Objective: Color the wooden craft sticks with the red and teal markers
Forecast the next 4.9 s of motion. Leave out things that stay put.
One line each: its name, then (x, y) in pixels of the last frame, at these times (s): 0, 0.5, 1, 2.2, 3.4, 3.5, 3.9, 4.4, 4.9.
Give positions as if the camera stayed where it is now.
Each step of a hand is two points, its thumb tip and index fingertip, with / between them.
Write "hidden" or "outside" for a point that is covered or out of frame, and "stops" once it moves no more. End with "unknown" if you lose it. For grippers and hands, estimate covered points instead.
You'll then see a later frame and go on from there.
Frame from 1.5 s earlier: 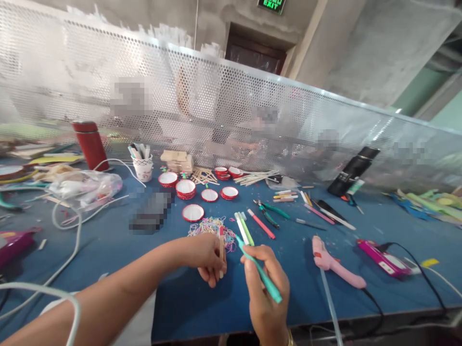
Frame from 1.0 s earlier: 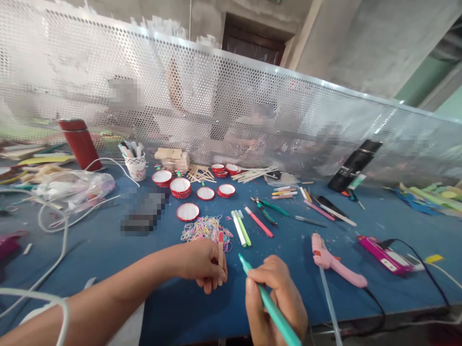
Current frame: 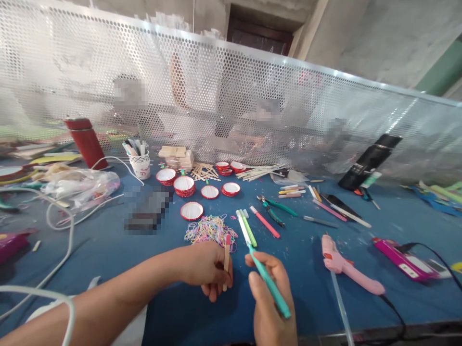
teal marker: (269, 282) (260, 283) (253, 290) (241, 287) stops
left hand: (227, 284)/(228, 292) (232, 283)/(229, 288) (229, 287)/(223, 294) (224, 284)/(220, 297) stops
right hand: (255, 275)/(256, 258) (247, 277)/(247, 261) (244, 281)/(243, 276) (235, 278)/(235, 278) (234, 281)/(234, 279) (234, 280)/(233, 279) (237, 280)/(235, 279) (237, 280)/(236, 276) (233, 281)/(233, 279)

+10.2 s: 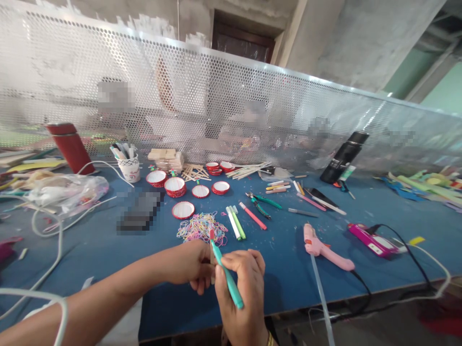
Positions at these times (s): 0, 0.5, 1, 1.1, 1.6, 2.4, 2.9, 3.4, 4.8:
teal marker: (227, 276) (227, 276) (230, 275) (228, 274) (227, 274) (229, 275) (234, 271) (239, 280) (234, 275)
right hand: (222, 269)/(222, 267) (223, 269)/(222, 267) (225, 268)/(224, 266) (223, 269)/(222, 267) (224, 268)/(223, 267) (221, 269)/(218, 262) (224, 269)/(222, 260) (234, 273)/(228, 251) (231, 267)/(229, 263)

